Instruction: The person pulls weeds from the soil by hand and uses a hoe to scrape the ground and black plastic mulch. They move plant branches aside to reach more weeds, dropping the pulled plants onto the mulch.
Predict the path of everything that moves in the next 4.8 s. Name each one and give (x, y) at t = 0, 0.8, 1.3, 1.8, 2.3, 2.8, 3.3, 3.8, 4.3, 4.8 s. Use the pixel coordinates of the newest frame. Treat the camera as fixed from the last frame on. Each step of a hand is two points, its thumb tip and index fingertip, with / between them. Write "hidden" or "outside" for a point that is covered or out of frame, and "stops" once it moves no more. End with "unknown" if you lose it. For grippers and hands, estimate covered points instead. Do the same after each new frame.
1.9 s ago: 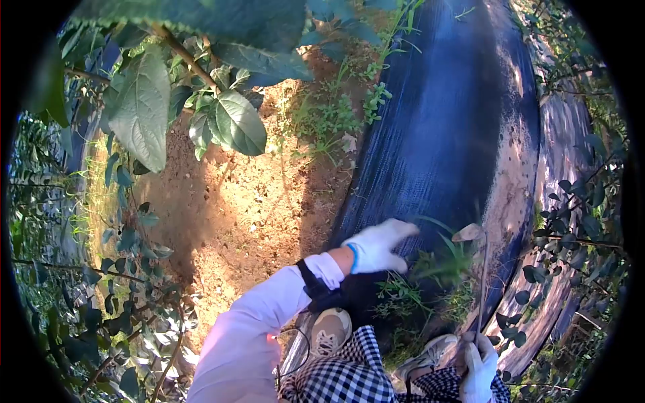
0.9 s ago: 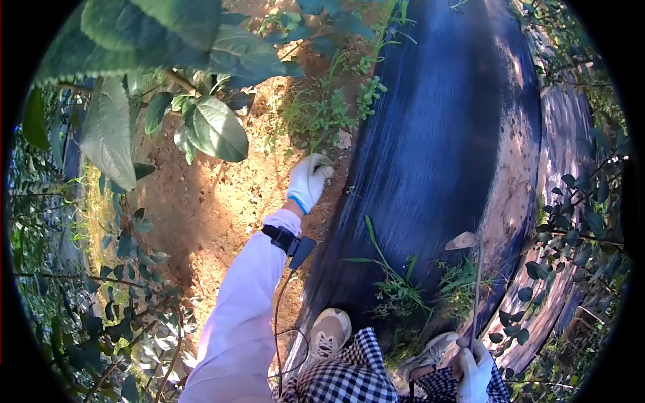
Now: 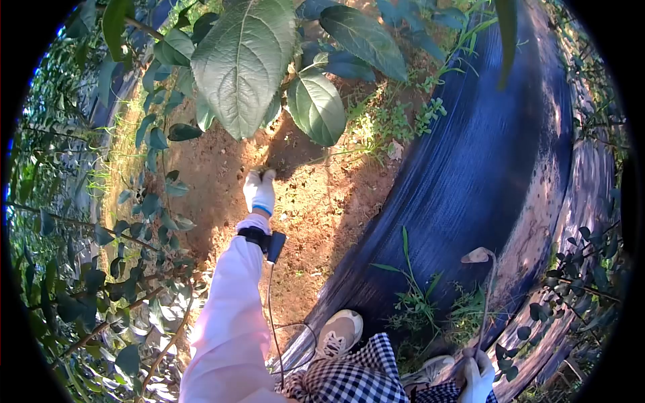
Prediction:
small metal hand hoe: (487, 304) (485, 306) (486, 304) (518, 329) (524, 312) (521, 314) (522, 310) (521, 313) stops
bunch of small-leaved weeds: (383, 123) (383, 123) (383, 123) (383, 123) (383, 123) (388, 123) (395, 126) (396, 127) (398, 124) (409, 131)
left hand: (276, 174)/(272, 170) (307, 142)/(305, 130) (303, 137)/(299, 126) (342, 133)/(341, 116) (347, 150)/(349, 133) (360, 131)/(358, 113) (376, 152)/(375, 132) (383, 159)/(381, 139) (379, 132)/(379, 115) (394, 135)/(398, 122)
right hand: (471, 357)/(468, 347) (470, 357)/(470, 347) (468, 358)/(464, 347) (500, 375)/(495, 368) (508, 367)/(499, 362) stops

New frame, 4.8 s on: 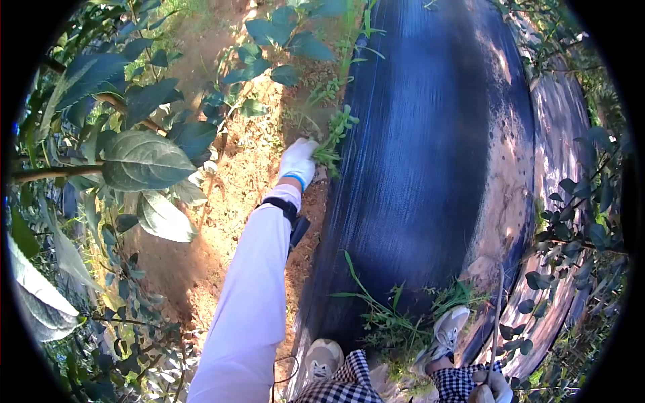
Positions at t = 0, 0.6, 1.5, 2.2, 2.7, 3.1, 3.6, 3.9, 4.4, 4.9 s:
small metal hand hoe: (497, 322) (499, 316) (515, 313) (508, 309) (505, 309) (505, 310) (508, 310) stops
bunch of small-leaved weeds: (329, 146) (315, 114) (472, 239) stops
small thin weed sprigs: hidden (291, 109) (291, 109) (291, 109) (291, 109) (291, 109) (291, 109) (304, 106) (301, 123) (321, 115)
left hand: (313, 157)/(313, 142) (320, 134)/(316, 121) (275, 154)/(260, 132) (256, 138)/(252, 130) (274, 130)/(270, 118) (278, 129)/(276, 122) (286, 119)/(280, 117) (296, 119)/(292, 106) (299, 134)/(289, 124) (326, 122)/(322, 117)
right hand: (482, 385)/(480, 372) (481, 386)/(480, 374) (491, 382)/(489, 371) (492, 375)/(494, 359) (489, 371)/(494, 356) (488, 374)/(489, 362) (489, 376)/(489, 363) (494, 369)/(492, 357) (495, 368)/(492, 356) (496, 374)/(493, 363)

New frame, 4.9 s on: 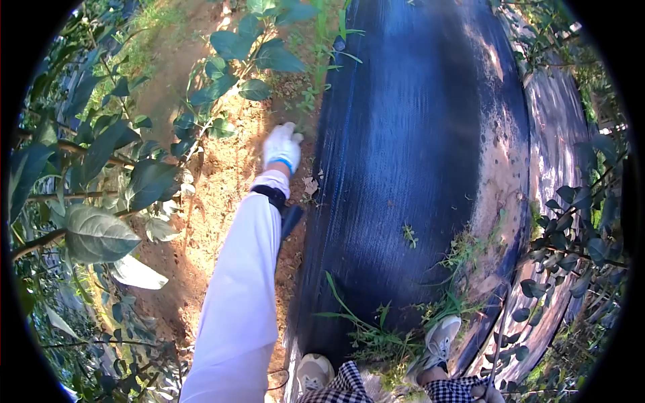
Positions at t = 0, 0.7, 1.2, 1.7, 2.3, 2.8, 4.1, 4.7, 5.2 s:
small metal hand hoe: (501, 334) (493, 346) (487, 362) (451, 354) (557, 217) (574, 154) (457, 24) (471, 32) (452, 62)
small thin weed sprigs: (296, 129) (391, 285) (391, 285) (391, 285) hidden hidden hidden hidden hidden
low branch with broad dark leaves: (243, 65) (243, 65) (243, 65) (243, 65) (243, 65) (243, 65) (243, 65) (182, 36) (178, 61)
left hand: (302, 136)/(298, 130) (266, 181)/(264, 172) (267, 272)/(264, 266) (256, 258)/(257, 243) (248, 283)/(241, 259) (266, 236)/(251, 223) (171, 125)/(172, 136) (192, 101)/(190, 102) (212, 101)/(201, 93)
right hand: (480, 401)/(478, 388) outside/(466, 400) outside outside (558, 231)/(555, 234) (578, 184)/(570, 177) (493, 42)/(483, 47) (511, 48)/(497, 46) (506, 70)/(491, 73)

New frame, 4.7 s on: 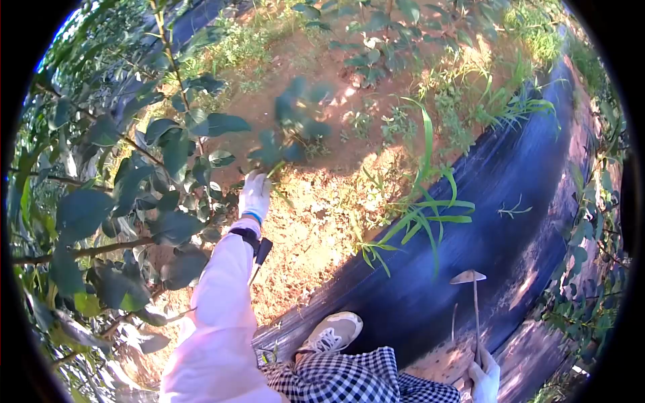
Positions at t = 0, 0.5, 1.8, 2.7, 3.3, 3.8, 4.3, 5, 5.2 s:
small metal hand hoe: (477, 322) (440, 327) (461, 321) stops
low branch with broad dark leaves: (287, 131) (279, 133) (285, 123) (304, 117) (286, 111) (276, 110) (275, 107) (305, 120) (301, 117)
small green weed clump: (314, 147) (314, 147) (314, 147) (314, 147) (314, 147) (314, 147) (316, 138) (333, 153) (326, 137)
left hand: (268, 184)/(267, 180) (288, 180)/(284, 161) (288, 171)/(288, 163) (318, 166)/(312, 146) (315, 143)/(310, 132) (318, 144)/(310, 131) (308, 146)/(307, 141) (327, 156)/(326, 146) (326, 152)/(325, 145)
right hand: (473, 364)/(478, 345) (447, 372)/(448, 357) (472, 353)/(471, 346) stops

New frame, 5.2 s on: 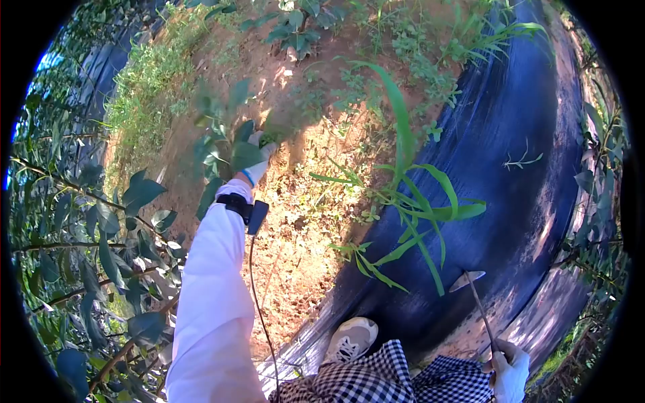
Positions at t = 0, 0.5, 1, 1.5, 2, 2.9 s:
low branch with broad dark leaves: (224, 136) (237, 143) (255, 166) (287, 196) (291, 209) (291, 209)
small green weed clump: (274, 136) (301, 156) hidden hidden hidden hidden
left hand: (280, 151)/(277, 143) (298, 170)/(300, 156) (297, 205)/(304, 190) (307, 223)/(310, 202) (309, 222)/(313, 211) (324, 241)/(330, 232)

